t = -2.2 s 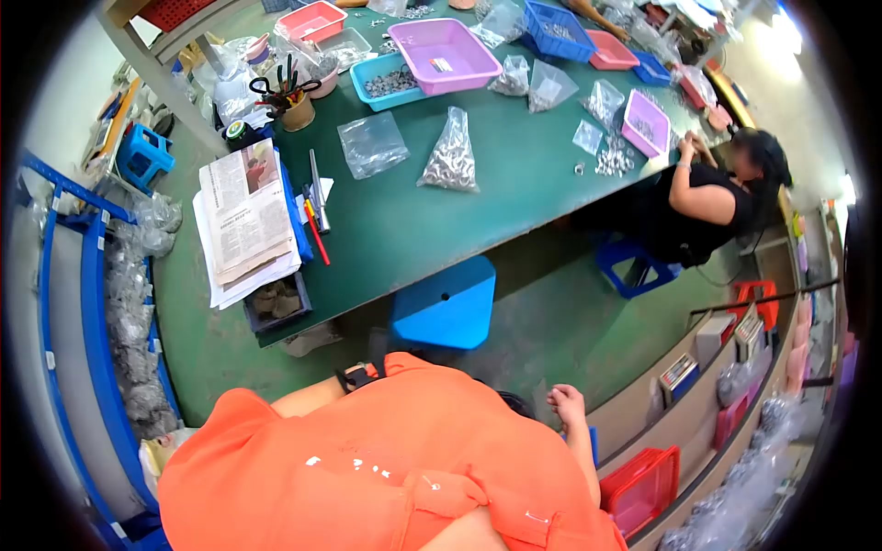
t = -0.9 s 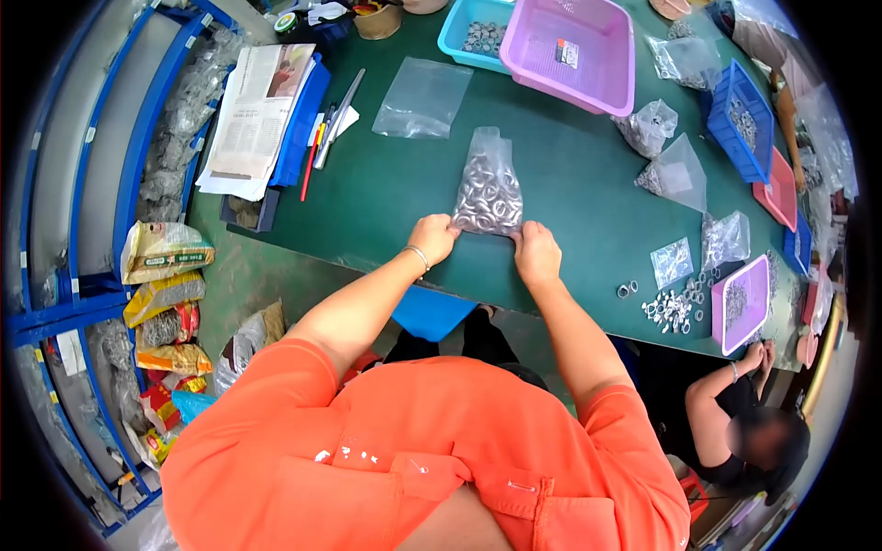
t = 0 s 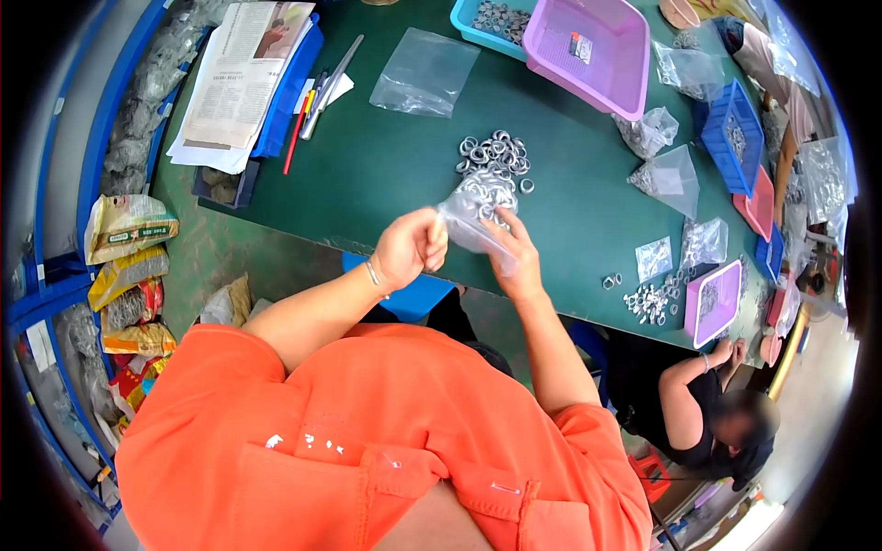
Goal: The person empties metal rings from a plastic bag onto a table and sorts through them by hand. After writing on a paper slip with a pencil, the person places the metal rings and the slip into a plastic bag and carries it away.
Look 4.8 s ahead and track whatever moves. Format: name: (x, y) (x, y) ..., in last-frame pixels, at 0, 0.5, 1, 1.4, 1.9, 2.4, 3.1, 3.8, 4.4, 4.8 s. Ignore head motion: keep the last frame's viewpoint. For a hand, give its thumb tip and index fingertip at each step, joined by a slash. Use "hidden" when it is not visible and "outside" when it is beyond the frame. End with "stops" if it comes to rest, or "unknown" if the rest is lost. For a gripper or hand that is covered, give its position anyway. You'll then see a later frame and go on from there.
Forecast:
small clear plastic bag: (480, 216) (503, 179) (587, 162) (422, 69) stops
left hand: (439, 219)/(438, 241) (437, 170)/(473, 185) (436, 173)/(465, 186) (404, 201)/(408, 200) (439, 177)/(434, 143) (324, 210)/(299, 181) (321, 248)/(296, 225) (336, 247)/(313, 223) (339, 244)/(319, 220) (345, 247)/(326, 226)
right hand: (487, 244)/(484, 217) (528, 187)/(519, 184) (575, 186)/(584, 176) (491, 123)/(486, 93) (524, 232)/(536, 219) unknown

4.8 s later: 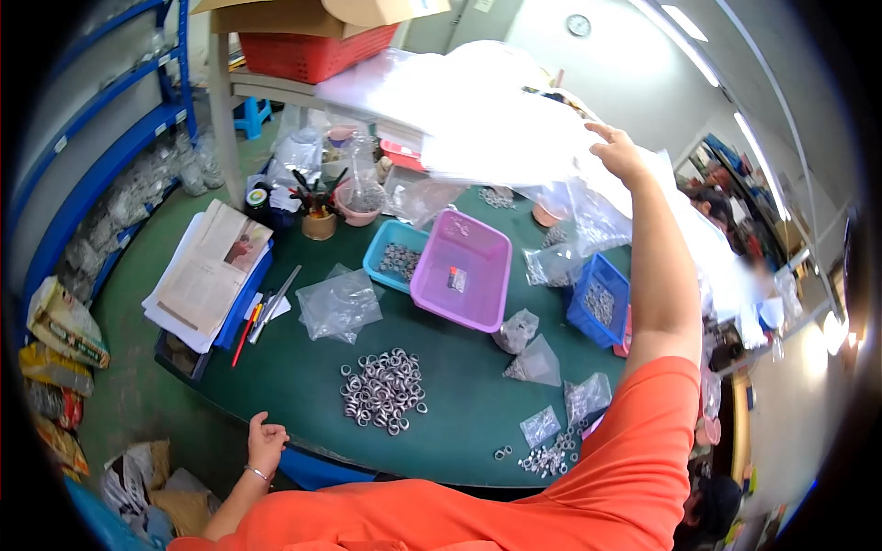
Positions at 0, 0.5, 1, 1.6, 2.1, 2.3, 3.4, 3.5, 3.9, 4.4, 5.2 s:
large plastic bag with rolled rim: hidden hidden (503, 110) (556, 169) (285, 332) (292, 340) stops
blue plastic stool: (320, 470) (320, 470) (320, 470) (320, 470) (320, 470) (320, 470) hidden hidden (358, 476) hidden hidden
pile of metal rings: (383, 390) (383, 390) (383, 390) (383, 390) (383, 390) (383, 390) (383, 390) (383, 390) (383, 390) (379, 384) (378, 358)
left hand: (280, 431)/(265, 413) (266, 440)/(249, 424) (270, 450)/(252, 435) (311, 389)/(306, 341) (273, 348)/(276, 346) (300, 395)/(299, 393) (321, 426)/(328, 404) (320, 427)/(328, 405) (319, 427)/(328, 405) (319, 430)/(326, 407) (356, 418)/(364, 388)
right hand: (597, 151)/(588, 129) (562, 130)/(577, 135) (529, 95)/(515, 91) (546, 196)/(544, 179) (421, 456)/(422, 448) (401, 503)/(402, 495) unknown

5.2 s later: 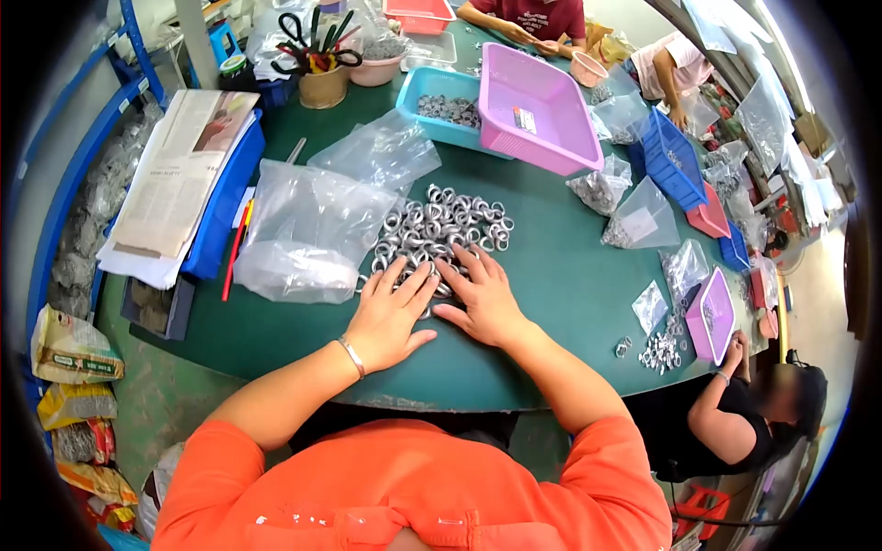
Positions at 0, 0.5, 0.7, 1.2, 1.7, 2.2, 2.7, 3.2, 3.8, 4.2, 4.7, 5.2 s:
pile of metal rings: (438, 241) (436, 265) (426, 264) stops
handful of metal rings: hidden hidden hidden hidden hidden hidden (462, 368) (452, 371) (439, 423) stops
left hand: (429, 333)/(435, 279) (424, 377)/(423, 327) (427, 376)/(424, 328) (425, 371)/(423, 328) (402, 349)/(410, 326) (426, 359)/(438, 356) (464, 375)/(470, 361) (453, 382)/(463, 364) (449, 404)/(457, 408) (446, 393)/(463, 400) (444, 400)/(462, 406) (448, 398)/(467, 408)
right hand: (441, 308)/(442, 262) (446, 372)/(444, 342) (505, 333)/(505, 314) (514, 285)/(511, 276) (528, 301)/(524, 295) (527, 308)/(525, 300) (477, 368)/(474, 362) (489, 371)/(493, 363) (472, 368)/(478, 350) (463, 351)/(468, 327) (461, 380)/(456, 367) (477, 291)/(488, 245)

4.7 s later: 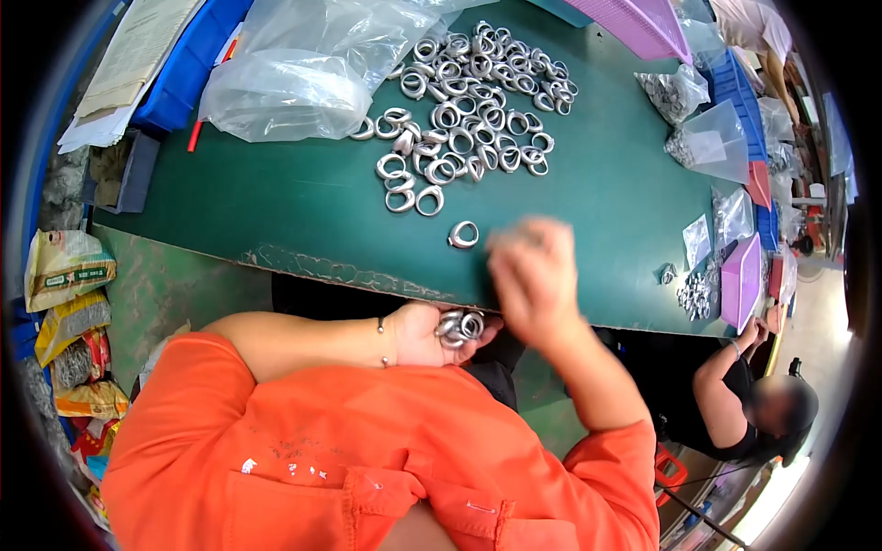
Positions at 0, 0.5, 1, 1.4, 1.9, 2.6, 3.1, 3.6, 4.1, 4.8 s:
large plastic bag with rolled rim: (299, 69) (299, 69) (299, 69) (299, 69) (299, 69) (299, 69) (299, 69) (299, 69) outside (291, 33)
handful of metal rings: (459, 328) (457, 327) (459, 328) (462, 326) (462, 324) (463, 318) (409, 286) (327, 235) outside (316, 15)
left hand: (461, 292)/(483, 304) (468, 291)/(489, 308) (471, 294)/(492, 306) (472, 292)/(493, 305) (472, 289)/(494, 307) (468, 277)/(499, 293) (467, 307)/(491, 326) (283, 188)/(305, 173) outside (382, 275)/(404, 282)
right hand: (497, 270)/(495, 249) (529, 155)/(554, 98) (514, 166)/(523, 123) (498, 184)/(489, 151) (476, 189)/(467, 161) (464, 229)/(462, 192) (422, 374)/(413, 359) (324, 73)/(329, 25) outside (546, 187)/(540, 170)

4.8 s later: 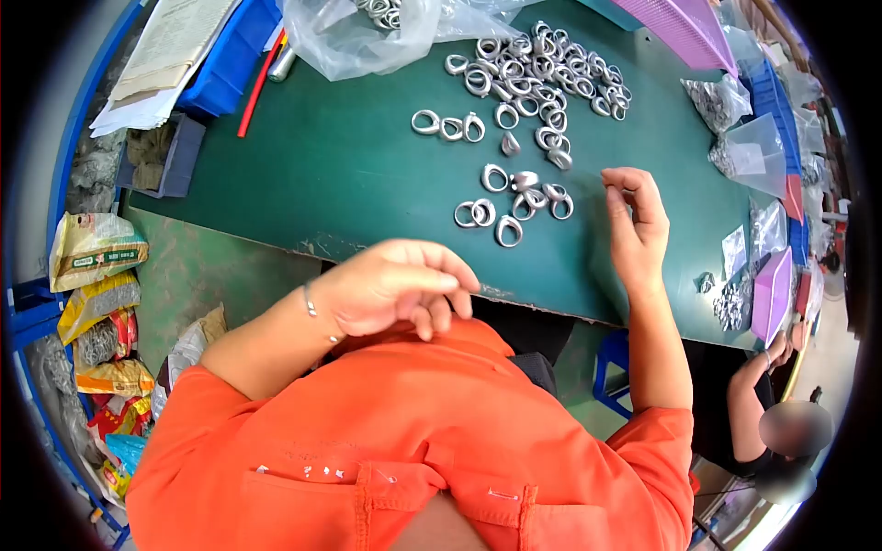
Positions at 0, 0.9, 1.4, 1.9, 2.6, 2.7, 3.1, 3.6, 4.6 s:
left hand: (452, 272)/(470, 279) (512, 283)/(525, 290) (510, 324)/(525, 340) (506, 312)/(518, 319) (484, 273)/(517, 299) (487, 271)/(526, 301) (474, 270)/(515, 297) stops
right hand: (605, 193)/(602, 175) (566, 222)/(574, 198) (564, 230)/(594, 196) (559, 228)/(557, 195) (498, 246)/(478, 197) (487, 255)/(464, 230) (521, 225)/(528, 199) (508, 185)/(521, 157) (593, 165)/(586, 139)

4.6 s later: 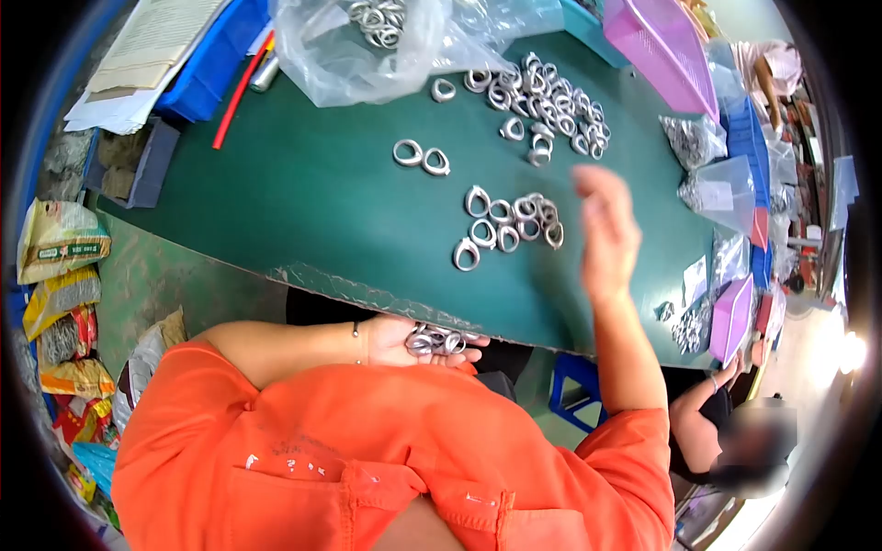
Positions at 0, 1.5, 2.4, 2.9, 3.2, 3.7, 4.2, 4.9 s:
pile of metal rings: (540, 110) (540, 110) (540, 110) (540, 110) (540, 110) (496, 142) (508, 220) (508, 220)
handful of metal rings: (436, 342) (438, 341) (373, 185) (314, 25) (392, 18) hidden hidden hidden
left hand: (451, 302)/(480, 325) (457, 303)/(483, 324) (448, 306)/(474, 319) (282, 2)/outside outside (472, 245)/(504, 139) (484, 248)/(503, 200) (469, 315)/(490, 333)
right hand: (571, 210)/(567, 184) (515, 253)/(505, 215) (427, 338)/(423, 317) (265, 26)/(280, 9) (555, 4)/outside (482, 207)/(494, 150) (565, 232)/(574, 206) (497, 320)/(494, 302)

